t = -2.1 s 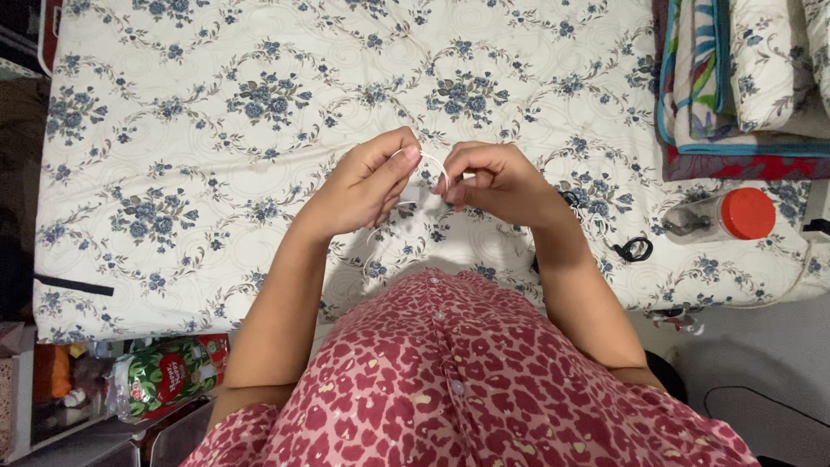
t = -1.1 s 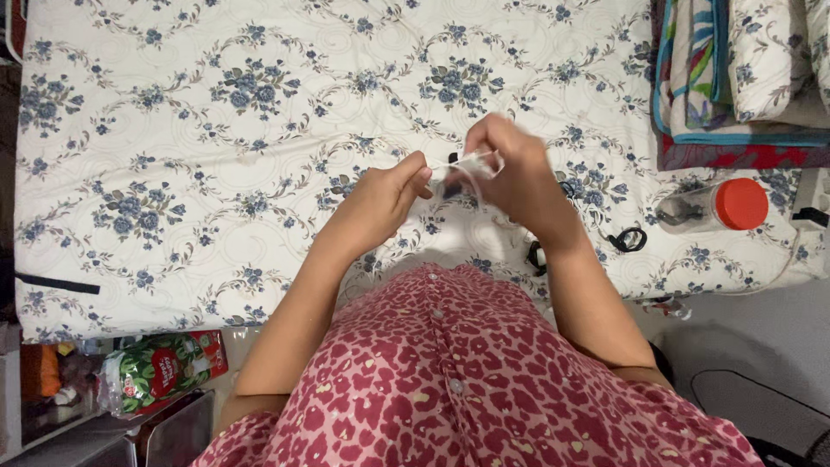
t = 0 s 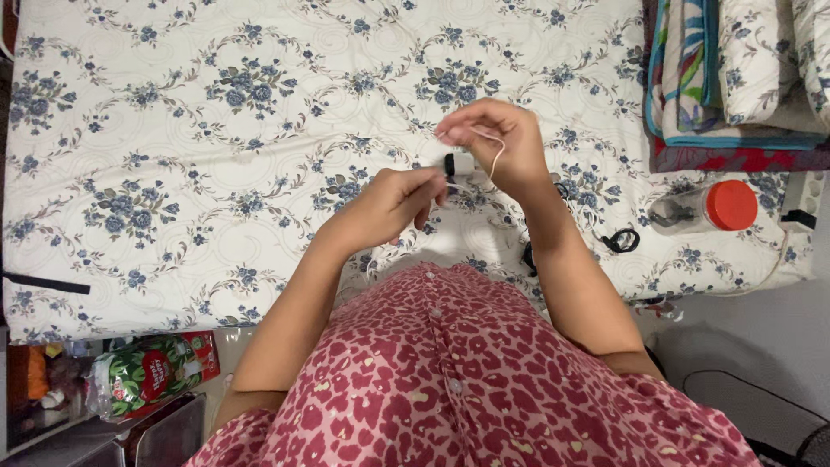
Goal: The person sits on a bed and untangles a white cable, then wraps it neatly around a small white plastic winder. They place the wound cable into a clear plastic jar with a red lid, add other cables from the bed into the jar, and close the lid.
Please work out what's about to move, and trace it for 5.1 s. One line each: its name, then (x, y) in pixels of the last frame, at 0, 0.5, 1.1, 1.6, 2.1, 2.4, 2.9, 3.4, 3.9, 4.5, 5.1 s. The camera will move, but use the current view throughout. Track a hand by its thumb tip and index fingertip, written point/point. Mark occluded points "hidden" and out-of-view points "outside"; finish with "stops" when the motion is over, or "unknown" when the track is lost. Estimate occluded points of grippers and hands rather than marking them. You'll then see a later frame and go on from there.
thin white cable: (494, 156) (434, 176) (405, 156) (419, 158) (414, 171) (423, 160) (442, 154) (385, 141) (379, 144) (387, 165) (346, 189)
left hand: (439, 183)/(438, 206) (380, 143)/(372, 149) (397, 161)/(408, 142) (414, 205)/(428, 151) (406, 192)/(422, 163) (372, 186)/(395, 137) (354, 164)/(370, 129) (249, 95)/(265, 98) (231, 113)/(240, 111) (317, 192)/(318, 206) (330, 198)/(327, 217)
right hand: (453, 131)/(449, 122) (500, 202)/(499, 200) (425, 181)/(422, 165) (460, 167)/(440, 155) (456, 175)/(452, 185) (482, 139)/(485, 152) (512, 141)/(523, 82) (519, 201)/(521, 201) (525, 167)/(517, 182) (452, 113)/(445, 118) (374, 192)/(370, 203)

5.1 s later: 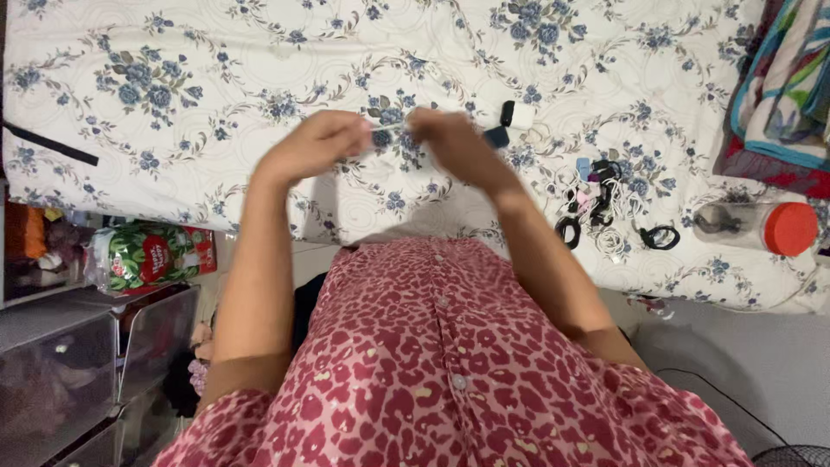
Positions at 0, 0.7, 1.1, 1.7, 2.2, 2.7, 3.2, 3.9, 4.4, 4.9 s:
thin white cable: (389, 126) (432, 128) (426, 137) (445, 186) (445, 172) (423, 146) (442, 195) (450, 189) stops
left hand: (371, 134)/(363, 156) (401, 135)/(398, 156) (418, 140)/(438, 113) (433, 191)/(453, 197) (433, 170)/(443, 179) (422, 151)/(445, 156) (435, 194)/(444, 207) (446, 185)/(453, 201) (444, 179)/(449, 195) (451, 176)/(454, 192)
right hand: (418, 136)/(411, 147) (459, 108)/(460, 125) (435, 161)/(434, 161) (475, 153)/(463, 149) (479, 158)/(468, 162) (450, 153)/(445, 151) (463, 156)/(462, 158) (472, 157)/(470, 163) (461, 159)/(465, 166) (470, 153)/(473, 157)

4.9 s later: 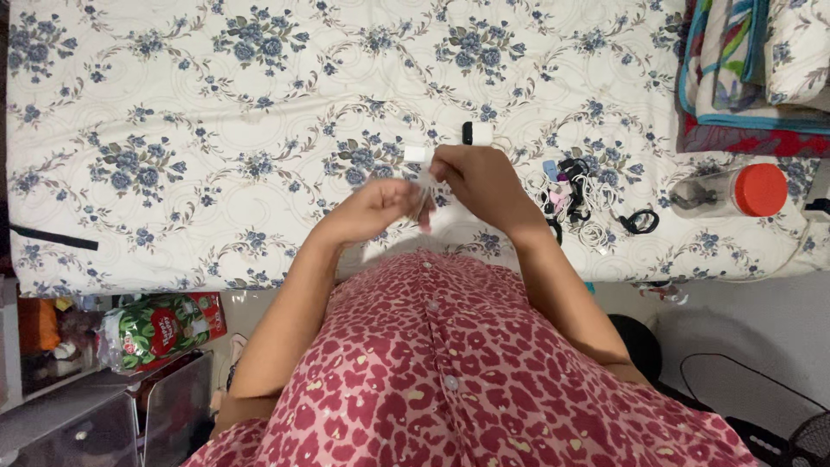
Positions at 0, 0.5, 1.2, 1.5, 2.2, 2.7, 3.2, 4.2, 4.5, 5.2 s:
thin white cable: (423, 201) (426, 204) (420, 211) (409, 170) (419, 208) (405, 186) (398, 165) (401, 184) (378, 177) (369, 147)
left hand: (421, 191)/(429, 206) (417, 201)/(426, 210) (420, 199)/(424, 212) (393, 164)/(408, 166) (419, 183)/(426, 200) (385, 160)/(384, 180) (372, 139)/(382, 163) (395, 169)/(397, 193) (362, 153)/(371, 175) (346, 129)/(363, 151)
right hand: (433, 168)/(437, 170) (435, 171)/(438, 176) (431, 190)/(438, 190) (423, 160)/(412, 179) (429, 176)/(429, 167) (431, 164)/(428, 176) (407, 184)/(416, 154) (419, 179)/(423, 182) (438, 169)/(436, 165) (435, 184)/(435, 186)

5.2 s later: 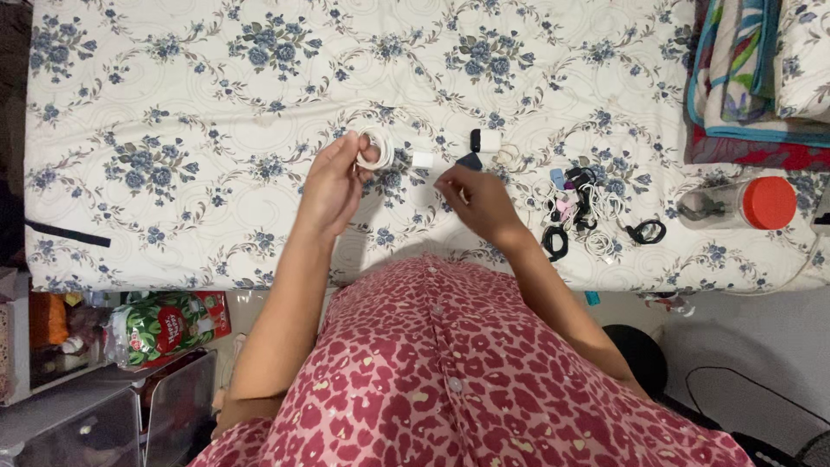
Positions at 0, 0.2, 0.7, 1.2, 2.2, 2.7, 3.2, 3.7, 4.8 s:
thin white cable: (376, 149) (369, 142) (433, 197) (425, 185) (370, 192) (357, 161) (386, 166) (393, 163) (421, 207)
left hand: (354, 131)/(370, 152) (369, 135)/(385, 140) (419, 180)/(433, 198) (406, 170)/(417, 193) (358, 165)/(360, 194) (343, 145)/(356, 168) (369, 144)/(382, 168) (375, 147)/(396, 167) (411, 195)/(423, 211)
right hand: (441, 187)/(441, 189) (423, 203)/(427, 200) (434, 170)/(440, 167) (437, 179)/(415, 184) (495, 159)/(493, 163) (517, 140)/(513, 151) (435, 200)/(424, 193) (423, 184)/(422, 189) (409, 227)/(417, 172)

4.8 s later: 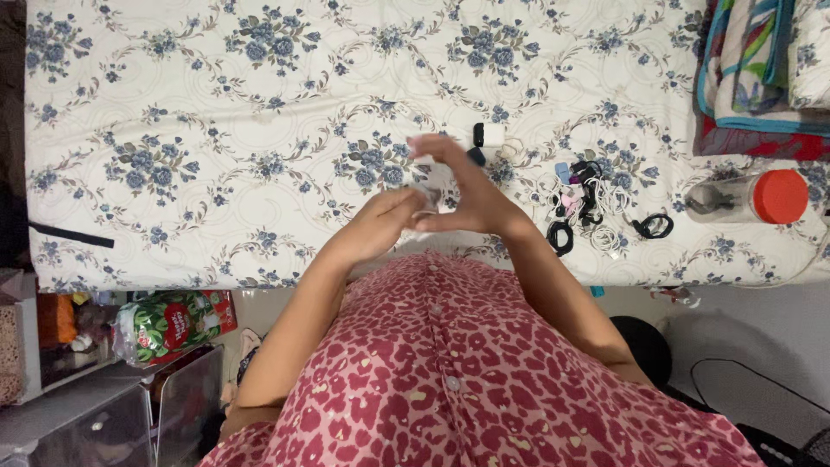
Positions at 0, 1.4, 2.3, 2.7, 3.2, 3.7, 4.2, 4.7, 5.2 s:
thin white cable: (427, 202) (400, 171) (418, 206) (409, 169) (407, 179) (424, 202) (411, 190) (423, 179) (417, 172)
left hand: (416, 191)/(429, 207) (387, 157)/(405, 170) (407, 187)/(400, 212) (385, 153)/(397, 172) (405, 176)/(405, 186) (414, 187)/(418, 209) (414, 194)/(408, 193) (422, 196)/(415, 169) (415, 181)/(411, 172)
right hand: (414, 223)/(423, 167) (414, 192)/(412, 189) (433, 171)/(430, 177) (417, 186)/(417, 185) (426, 188)/(421, 182) (420, 173)/(411, 171) (421, 198)/(425, 176) (435, 179)/(438, 167) (427, 178)/(424, 162)

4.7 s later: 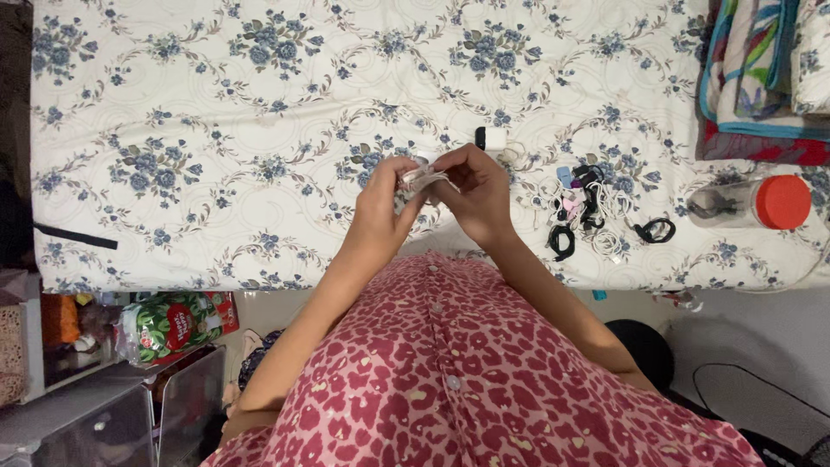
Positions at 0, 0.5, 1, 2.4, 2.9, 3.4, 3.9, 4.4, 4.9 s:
thin white cable: (423, 179) (417, 171) (418, 172) (420, 176) (419, 176) (415, 165) (421, 158) (426, 158) (427, 161)
left hand: (422, 196)/(414, 168) (415, 181)/(410, 172) (411, 172)/(415, 165) (415, 176)/(412, 164) (418, 176)/(408, 164) (410, 166)/(407, 153) (410, 164)/(410, 148) (413, 161)/(399, 148) (409, 162)/(404, 156)
right hand: (435, 179)/(438, 167) (426, 178)/(424, 161) (427, 171)/(431, 159) (429, 175)/(433, 165) (430, 176)/(423, 168) (420, 176)/(425, 163) (422, 166)/(427, 155) (425, 161)/(432, 150) (424, 169)/(442, 136)

